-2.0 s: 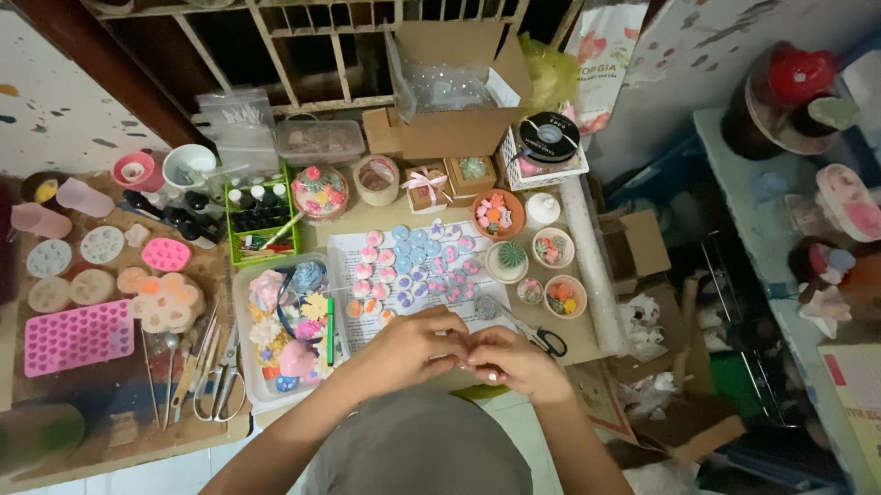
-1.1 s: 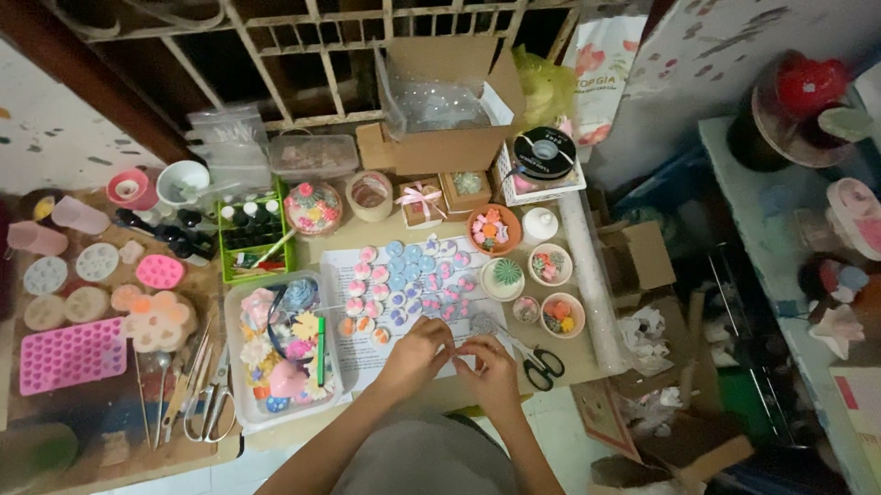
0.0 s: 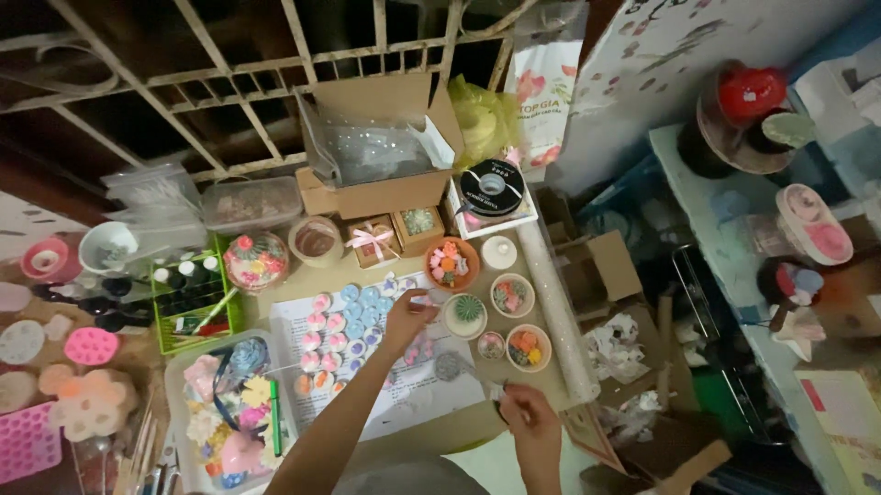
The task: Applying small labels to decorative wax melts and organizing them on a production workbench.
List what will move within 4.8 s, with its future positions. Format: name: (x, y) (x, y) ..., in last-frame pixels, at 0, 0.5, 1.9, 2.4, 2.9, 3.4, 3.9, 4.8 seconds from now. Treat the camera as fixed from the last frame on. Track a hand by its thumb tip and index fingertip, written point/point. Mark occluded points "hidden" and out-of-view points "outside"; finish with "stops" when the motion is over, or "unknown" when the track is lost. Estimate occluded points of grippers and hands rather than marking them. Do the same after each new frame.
pink and purple wax melt in a clear cup: (432, 297) (419, 416) (411, 354) (418, 305) (424, 315) stops
small white label: (496, 392) (432, 423) hidden hidden hidden hidden hidden hidden
small white label: hidden hidden hidden hidden hidden hidden (454, 363) (418, 401)
left hand: (435, 310)/(427, 294) (405, 424)/(428, 383) (412, 368)/(410, 344) (421, 325)/(420, 307) (364, 376)/(365, 392) (321, 400)/(328, 412) (347, 393)/(355, 407) (411, 415)/(413, 393)
right hand: (507, 402)/(507, 395) (442, 430)/(440, 423) (519, 409)/(507, 399) (535, 450)/(535, 448) (448, 366)/(450, 363) (452, 364)/(455, 360) (459, 363)/(466, 361) (435, 408)/(434, 400)

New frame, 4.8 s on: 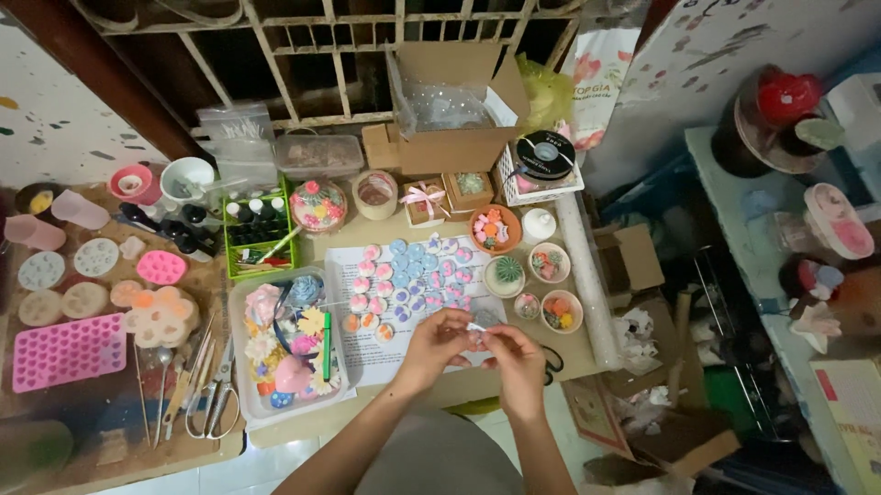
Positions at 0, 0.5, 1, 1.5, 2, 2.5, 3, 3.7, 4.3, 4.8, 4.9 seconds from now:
small white label: (475, 327) (457, 329) (454, 327) (454, 331) (451, 331) (451, 334) (448, 334) (448, 338) (458, 373) (462, 362) (457, 356)
left hand: (471, 336)/(471, 319) (456, 335)/(460, 333) (455, 334)/(458, 329) (454, 337)/(457, 332) (453, 337)/(455, 334) (453, 340)/(454, 335) (450, 340)/(452, 336) (450, 343)/(451, 339) (447, 381)/(462, 368) (449, 379)/(456, 369) (446, 372)/(453, 364)
right hand: (489, 337)/(488, 331) (475, 342)/(467, 340) (470, 342)/(463, 337) (469, 341)/(460, 338) (466, 345)/(457, 340) (466, 345)/(459, 343) (465, 351)/(458, 346) (462, 352)/(459, 349) (467, 369)/(461, 376) (464, 360)/(460, 364) (462, 354)/(462, 359)

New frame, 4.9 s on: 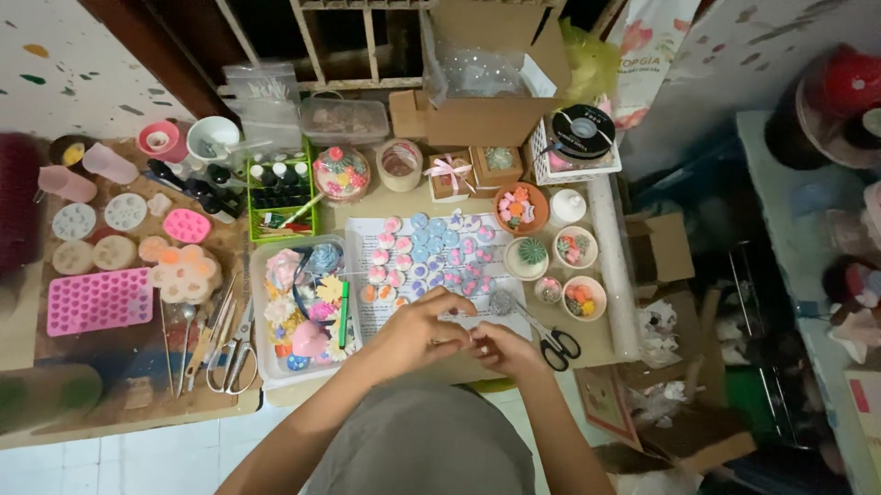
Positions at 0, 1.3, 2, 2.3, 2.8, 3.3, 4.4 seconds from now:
pink and purple wax melt in a clear cup: (472, 271) (472, 271) (473, 261) (474, 257) (475, 249) (518, 287) (508, 301)
small white label: (471, 337) (540, 352) (550, 347) (546, 311) (550, 327) (531, 298) (512, 301)
left hand: (459, 353)/(467, 345) (467, 264)/(474, 255) (469, 262)/(481, 249) (465, 268)/(476, 245) (486, 259)/(478, 243) (498, 280)/(527, 265) (499, 300)/(523, 283)
right hand: (476, 334)/(475, 339) (543, 352)/(547, 355) (550, 351)/(554, 353) (550, 318)/(555, 315) (559, 337)/(562, 333) (545, 299)/(544, 296) (533, 293)/(528, 288)

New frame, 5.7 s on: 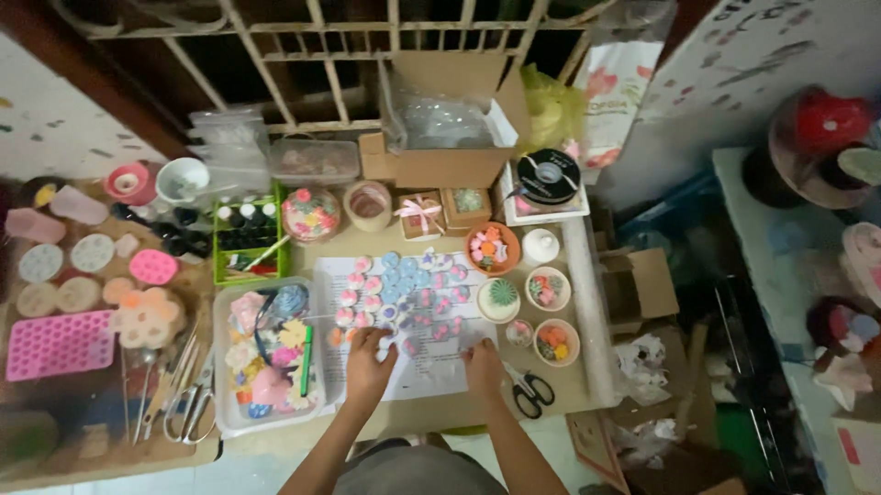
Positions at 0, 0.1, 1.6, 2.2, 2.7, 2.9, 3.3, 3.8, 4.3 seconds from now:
small white label: hidden hidden (471, 357) (424, 391) (419, 384) (417, 387) (408, 399) stops
left hand: (393, 346)/(389, 332) (368, 364)/(366, 351) (382, 373)/(388, 366) (418, 385)/(423, 381) (409, 380)/(416, 376) (409, 387)/(416, 381) (407, 401)/(411, 393) (404, 405)/(409, 399) (403, 408)/(408, 402)
right hand: (465, 352)/(473, 351) (463, 351)/(472, 350) (472, 366)/(476, 360) (433, 390)/(434, 386) (429, 391)/(424, 386) (428, 395)/(423, 392) (420, 405)/(412, 406) stops

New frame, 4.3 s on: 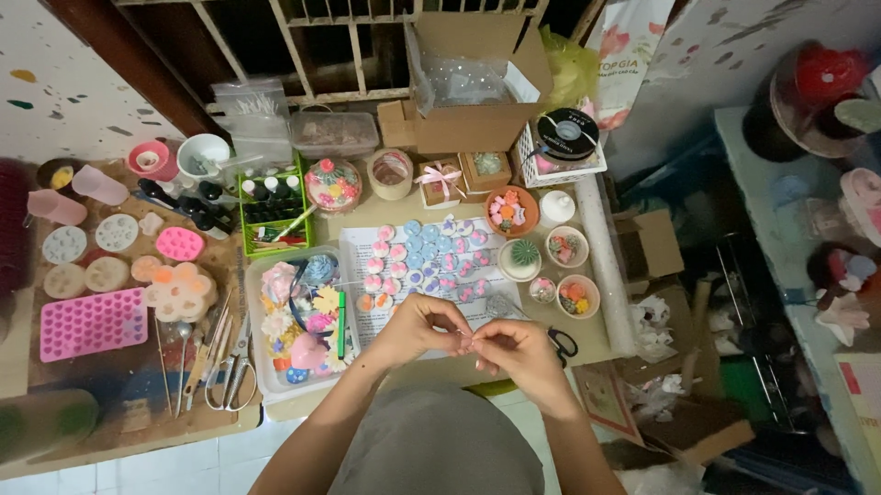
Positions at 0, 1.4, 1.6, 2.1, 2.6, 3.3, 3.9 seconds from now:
pink and purple wax melt in a clear cup: (482, 287) (482, 287) (482, 287) (495, 279) (514, 266) (488, 307) (494, 306)
small white label: (468, 340) (476, 343) (504, 355) (541, 375) (550, 303) (490, 312) (493, 306)
left hand: (465, 341)/(468, 336) (468, 339)/(468, 337) (469, 304)/(475, 291) (476, 282)/(479, 280) (501, 276)/(511, 252) (469, 312)/(496, 288) (474, 312)/(499, 291)
right hand: (479, 342)/(470, 344) (476, 349)/(478, 346) (511, 358)/(517, 355) (549, 376)/(552, 377) (561, 309)/(556, 306) (500, 311)/(505, 306) (489, 317)/(508, 295)

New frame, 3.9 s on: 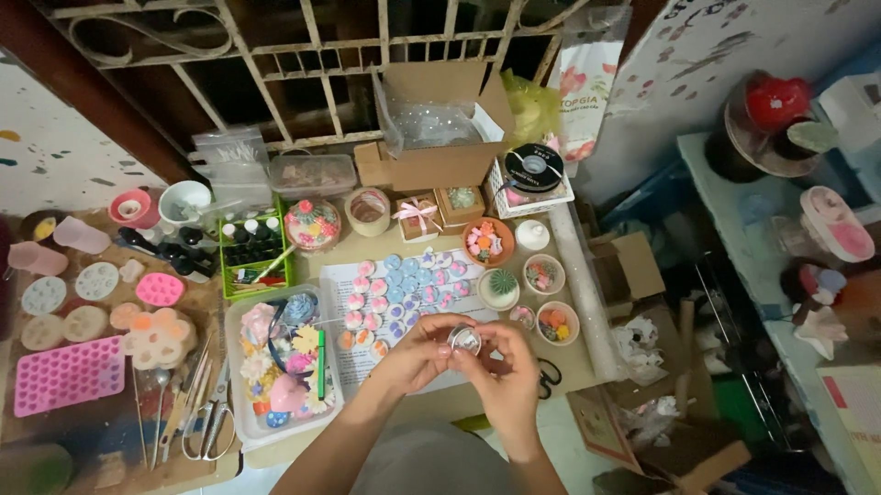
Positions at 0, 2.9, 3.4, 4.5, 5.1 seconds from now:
pink and purple wax melt in a clear cup: (464, 341) (447, 304) stops
small white label: hidden hidden (479, 341) (448, 350) (442, 360)
left hand: (447, 348)/(471, 325) (314, 460)/(302, 451) (405, 349)/(397, 352) (446, 354)/(449, 349) (442, 368)/(446, 361)
right hand: (461, 352)/(478, 329) (476, 334)/(478, 329) (485, 335)/(487, 333) (458, 363)/(456, 355) (457, 370)/(448, 369)

